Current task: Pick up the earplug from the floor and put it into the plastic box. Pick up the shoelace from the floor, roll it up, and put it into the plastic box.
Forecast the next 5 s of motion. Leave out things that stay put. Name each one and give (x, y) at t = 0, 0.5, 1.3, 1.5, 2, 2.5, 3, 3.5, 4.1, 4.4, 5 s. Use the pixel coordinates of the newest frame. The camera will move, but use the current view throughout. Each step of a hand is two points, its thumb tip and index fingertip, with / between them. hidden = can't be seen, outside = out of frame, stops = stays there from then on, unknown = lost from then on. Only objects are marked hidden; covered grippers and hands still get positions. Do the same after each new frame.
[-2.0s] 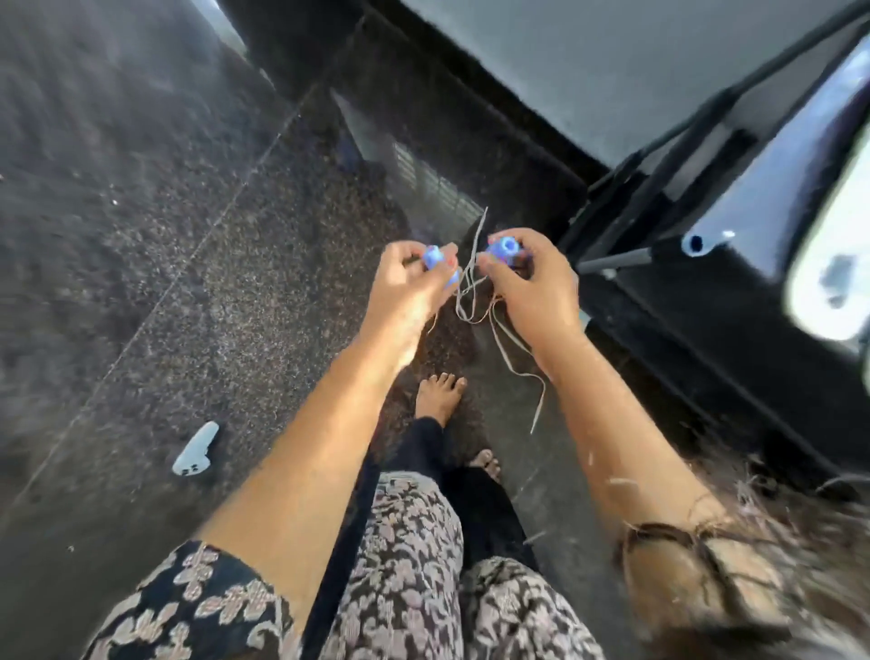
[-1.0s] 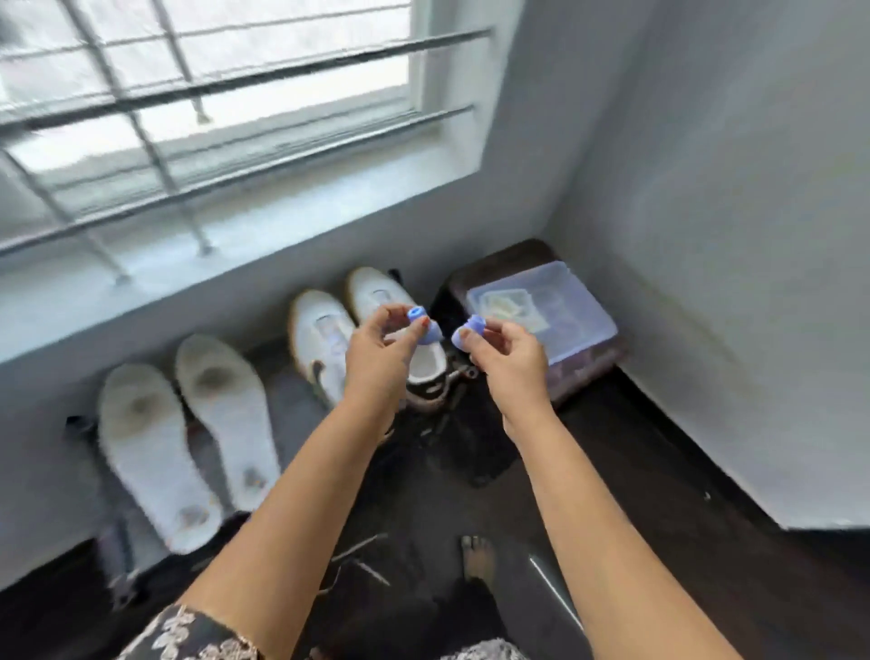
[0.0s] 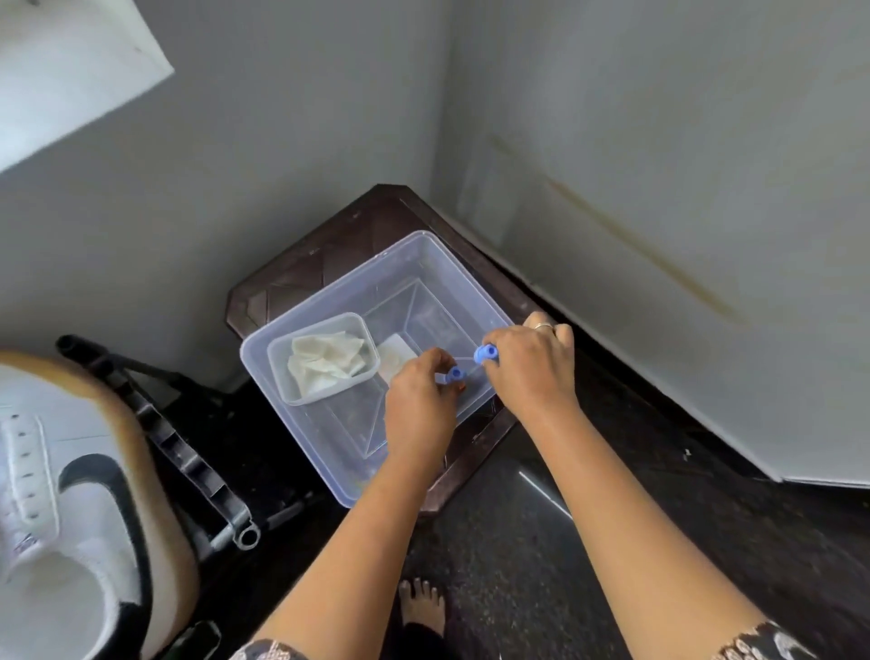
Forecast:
left hand: (460, 379)/(456, 370) (435, 385)/(447, 363) outside outside outside outside outside outside outside outside outside
right hand: (496, 348)/(492, 345) (486, 349)/(485, 329) outside outside outside outside outside outside outside outside outside

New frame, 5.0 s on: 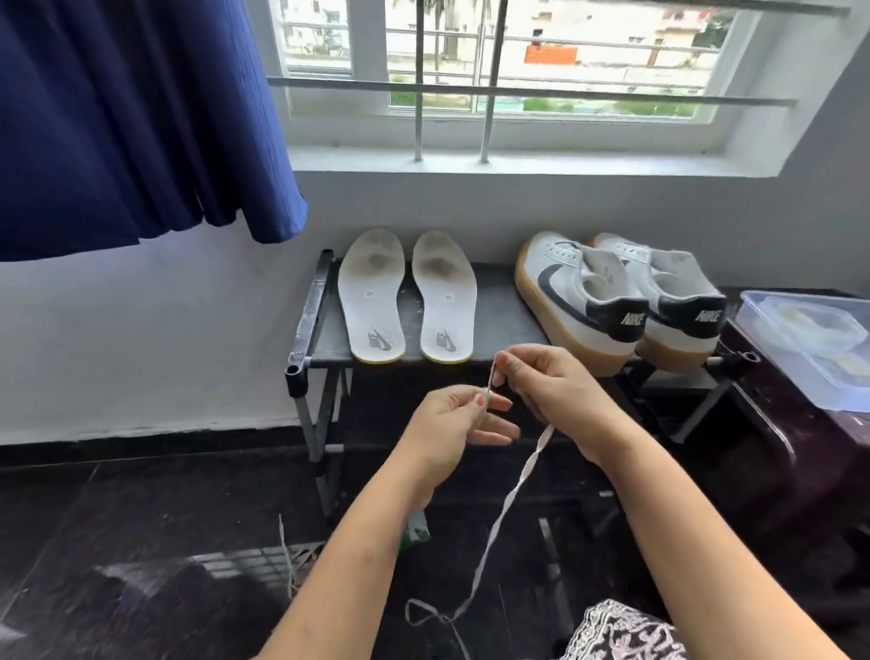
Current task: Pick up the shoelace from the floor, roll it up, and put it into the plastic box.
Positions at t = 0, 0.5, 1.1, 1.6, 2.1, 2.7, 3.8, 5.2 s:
white shoelace: (527, 469) (511, 478) (471, 413) (435, 397) (434, 391) (467, 413) (418, 371) (464, 426)
left hand: (481, 393)/(507, 405) (408, 347)/(429, 326) (472, 385)/(510, 379) (433, 377)/(454, 362) (431, 366)/(464, 353) (465, 393)/(497, 394) (408, 355)/(435, 335) (467, 407)/(495, 420)
right hand: (495, 352)/(493, 388) (447, 397)/(454, 435) (478, 369)/(474, 393) (453, 369)/(456, 401) (449, 380)/(449, 411) (474, 352)/(473, 383) (441, 389)/(440, 411) (469, 352)/(463, 368)

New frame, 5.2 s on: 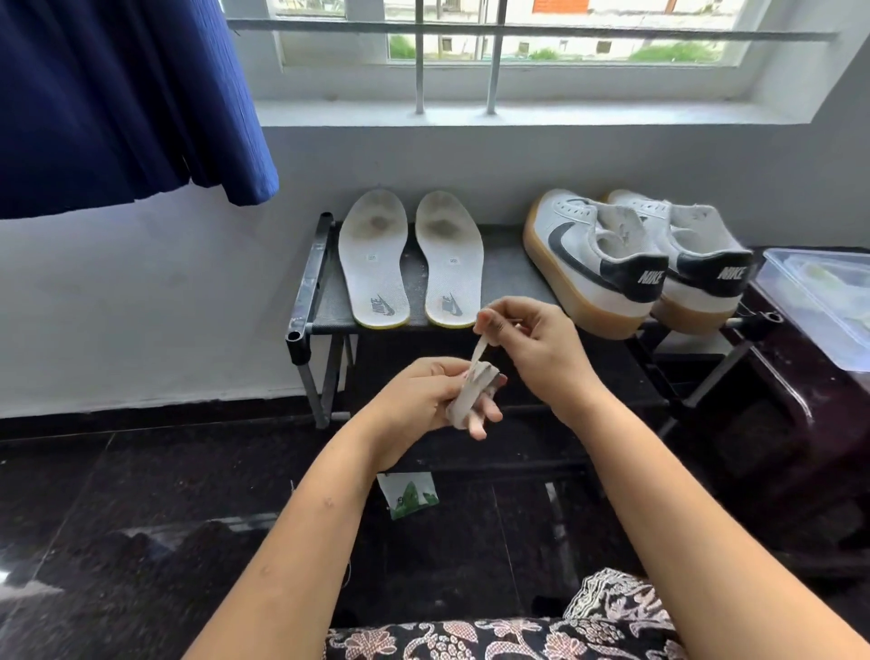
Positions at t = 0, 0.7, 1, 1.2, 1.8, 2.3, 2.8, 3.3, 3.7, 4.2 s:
white shoelace: (472, 391) (447, 354) (446, 363) (450, 363) (443, 364) (443, 365) (505, 365) outside outside outside
left hand: (475, 371)/(505, 384) (435, 334)/(466, 337) (433, 337)/(465, 352) (432, 335)/(461, 355) (426, 329)/(445, 356) (425, 334)/(446, 349) (476, 339)/(501, 332) (769, 319)/(776, 318) outside (866, 301)/(850, 303)
right hand: (476, 314)/(471, 331) (457, 319)/(437, 345) (450, 359)/(438, 367) (455, 362)/(439, 366) (440, 359)/(424, 369) (447, 338)/(436, 353) (503, 326)/(490, 327) (828, 325)/(805, 317) outside outside

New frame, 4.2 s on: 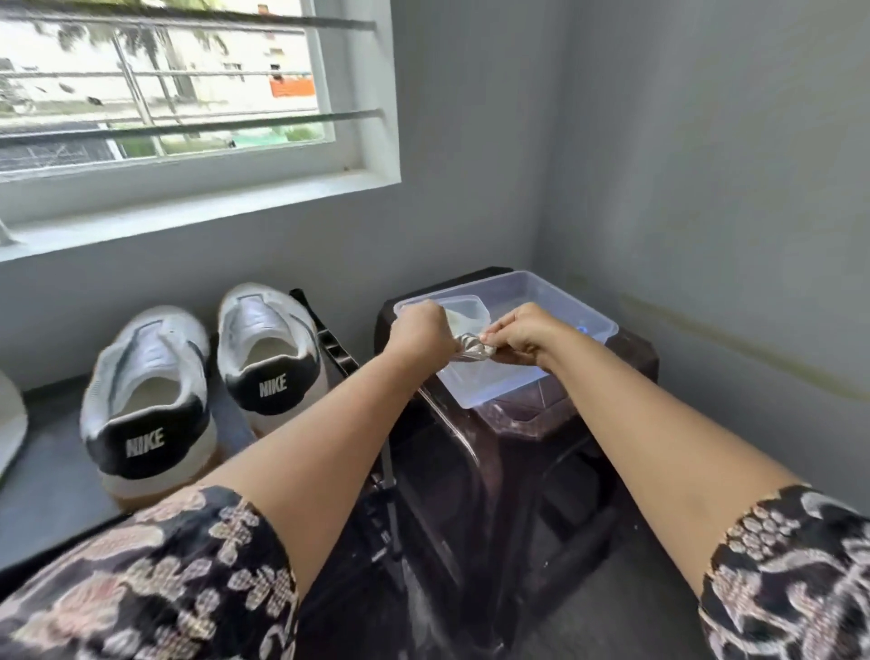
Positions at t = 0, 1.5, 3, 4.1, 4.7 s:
white shoelace: (472, 347) (457, 381) stops
left hand: (452, 340)/(446, 344) outside outside outside outside
right hand: (482, 347)/(480, 344) (3, 623)/outside outside outside outside

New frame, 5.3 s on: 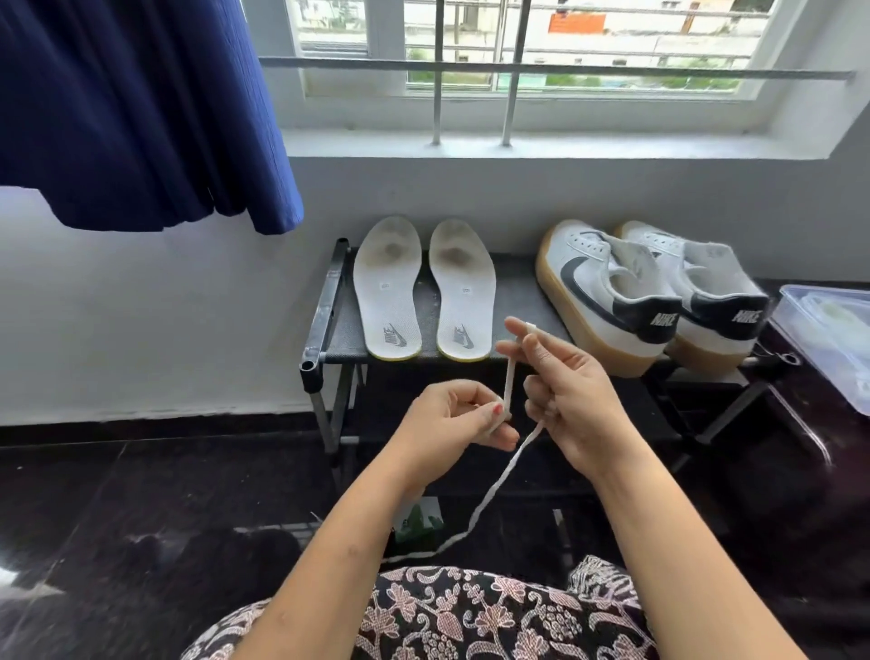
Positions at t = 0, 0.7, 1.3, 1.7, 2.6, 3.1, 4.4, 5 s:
white shoelace: (519, 446) (456, 423) (493, 418) (479, 403) (474, 401) (460, 383) (441, 367) (476, 406)
left hand: (500, 403)/(504, 416) (424, 335)/(430, 331) (505, 392)/(527, 405) (483, 376)/(515, 361) (450, 405)/(469, 394) (457, 356)/(492, 352) (433, 342)/(460, 339) (485, 367)/(521, 392)
right hand: (526, 336)/(503, 324) (434, 427)/(431, 438) (497, 361)/(488, 376) (470, 394)/(461, 406) (488, 372)/(489, 401) (470, 380)/(478, 413) (444, 408)/(447, 437) (497, 351)/(493, 373)

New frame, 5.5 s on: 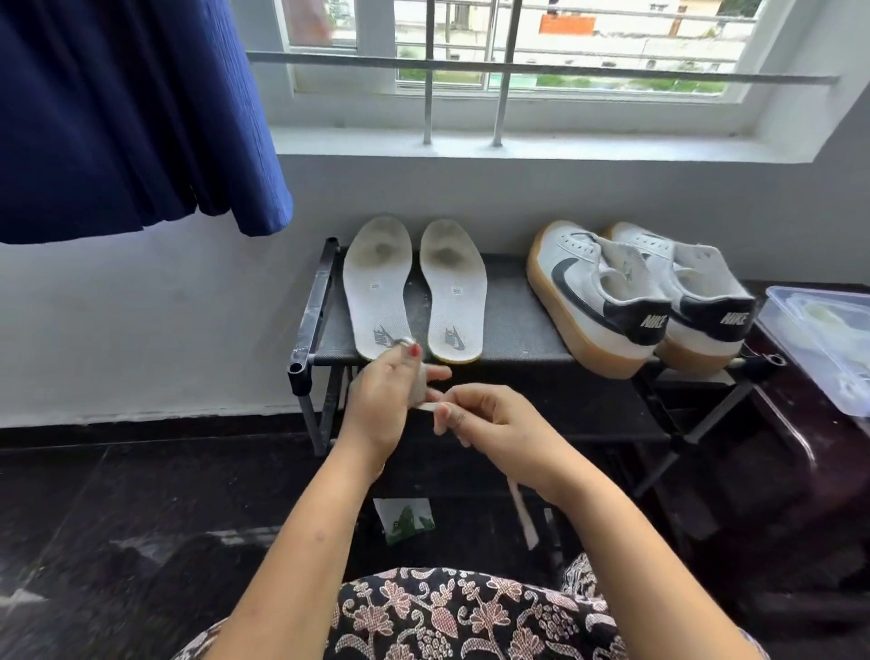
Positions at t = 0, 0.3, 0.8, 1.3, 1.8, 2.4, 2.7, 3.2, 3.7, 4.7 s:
white shoelace: (417, 381) (460, 419) (424, 373) (444, 435) (451, 445) (456, 435) (437, 429) (529, 418) (828, 393) outside
left hand: (417, 335)/(439, 366) (478, 383)/(498, 414) (415, 340)/(441, 340) (461, 369)/(482, 424) (476, 372)/(492, 424) (450, 371)/(461, 404) (418, 367)/(435, 392) (524, 381)/(544, 384) (849, 360)/(837, 353) (868, 380)/(869, 380)
right hand: (433, 406)/(435, 436) (479, 369)/(478, 385) (439, 404)/(433, 425) (451, 406)/(452, 419) (458, 396)/(449, 405) (459, 389)/(451, 397) (424, 404)/(412, 386) (532, 373)/(523, 359) (841, 360)/(821, 345) outside

